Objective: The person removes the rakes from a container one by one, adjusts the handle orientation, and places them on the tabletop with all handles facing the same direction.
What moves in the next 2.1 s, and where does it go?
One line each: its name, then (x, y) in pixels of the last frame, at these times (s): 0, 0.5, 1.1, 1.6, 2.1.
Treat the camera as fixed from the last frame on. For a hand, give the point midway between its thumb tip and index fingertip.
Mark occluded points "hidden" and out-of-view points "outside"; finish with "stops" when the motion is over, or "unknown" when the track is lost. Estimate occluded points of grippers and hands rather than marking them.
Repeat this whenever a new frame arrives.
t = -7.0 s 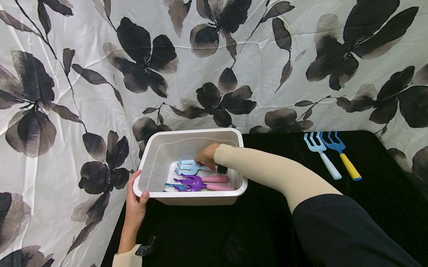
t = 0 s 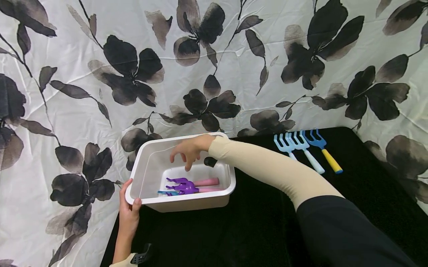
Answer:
right hand: (183, 167) (190, 181) (197, 185) (205, 180) (204, 180)

